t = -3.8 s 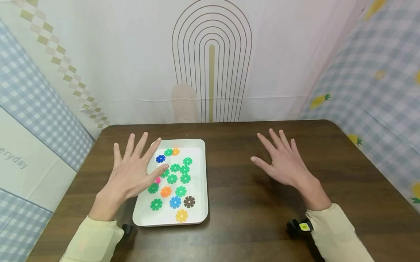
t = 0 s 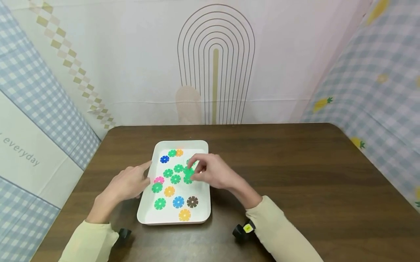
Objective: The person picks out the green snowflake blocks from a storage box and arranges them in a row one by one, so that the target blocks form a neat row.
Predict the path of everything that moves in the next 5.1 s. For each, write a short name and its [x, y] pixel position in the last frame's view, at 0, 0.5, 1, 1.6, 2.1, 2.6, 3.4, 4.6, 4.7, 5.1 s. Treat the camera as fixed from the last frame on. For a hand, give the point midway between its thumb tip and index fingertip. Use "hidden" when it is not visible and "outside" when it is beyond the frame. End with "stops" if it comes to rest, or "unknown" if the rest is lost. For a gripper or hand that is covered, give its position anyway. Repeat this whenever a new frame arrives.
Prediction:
green snowflake block: [189, 174] [221, 165] [220, 173] [220, 176] stops
right hand: [192, 174] [223, 165] [223, 172] [223, 176] [223, 176] [223, 177] [208, 168] [193, 183] [193, 182] [191, 179]

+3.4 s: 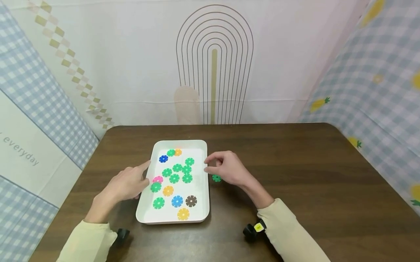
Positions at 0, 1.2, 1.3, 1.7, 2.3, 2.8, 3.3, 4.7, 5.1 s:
green snowflake block: [188, 178] [187, 178] [187, 178] [186, 179] [182, 183] [183, 175] [191, 171] [227, 172] [228, 174]
right hand: [207, 168] [192, 182] [191, 181] [190, 178] [186, 181] [188, 174] [197, 168] [232, 171] [233, 173]

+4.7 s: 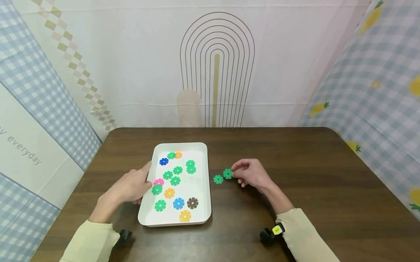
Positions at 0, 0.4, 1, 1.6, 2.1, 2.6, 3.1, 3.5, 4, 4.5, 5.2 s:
green snowflake block: [228, 174] [228, 176] [229, 177] [231, 179] [229, 183] stops
right hand: [233, 173] [234, 175] [234, 176] [236, 176] [215, 169] [177, 181] [164, 194] [162, 202] [160, 208] [159, 209] [157, 209]

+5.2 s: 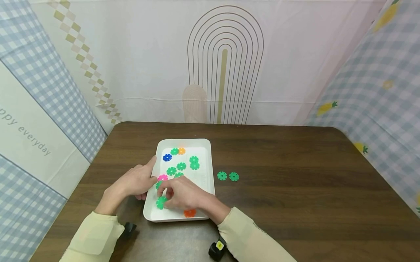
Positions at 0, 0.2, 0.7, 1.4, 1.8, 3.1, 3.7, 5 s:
green snowflake block: [161, 202] [160, 203] [164, 193] [177, 178] [182, 176] [220, 167] [236, 168] [245, 175]
right hand: [165, 201] [164, 201] [168, 191] [181, 177] [186, 173] [223, 166] [239, 167] [249, 173]

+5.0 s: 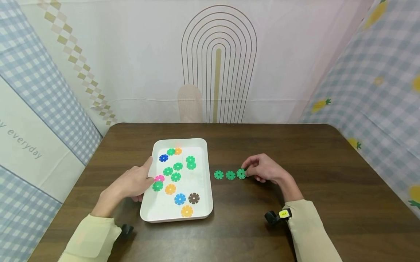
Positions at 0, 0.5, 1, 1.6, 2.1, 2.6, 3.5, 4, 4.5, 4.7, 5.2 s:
right hand: [245, 172] [246, 172] [242, 163] [202, 161] [184, 168] [178, 175] [177, 178] [176, 179] [175, 177] [175, 175] [180, 170]

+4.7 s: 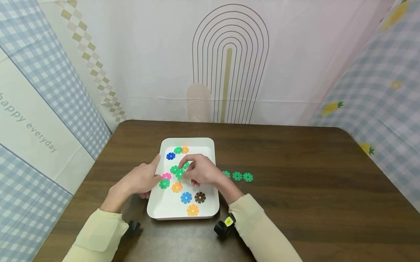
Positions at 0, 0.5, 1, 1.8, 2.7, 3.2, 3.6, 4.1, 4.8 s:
green snowflake block: [180, 174] [185, 169] [199, 165] [212, 163] [237, 165] [247, 168] [252, 168] [257, 171] [259, 174]
right hand: [182, 174] [187, 169] [201, 165] [215, 163] [240, 165] [251, 167] [257, 168] [260, 170] [263, 173]

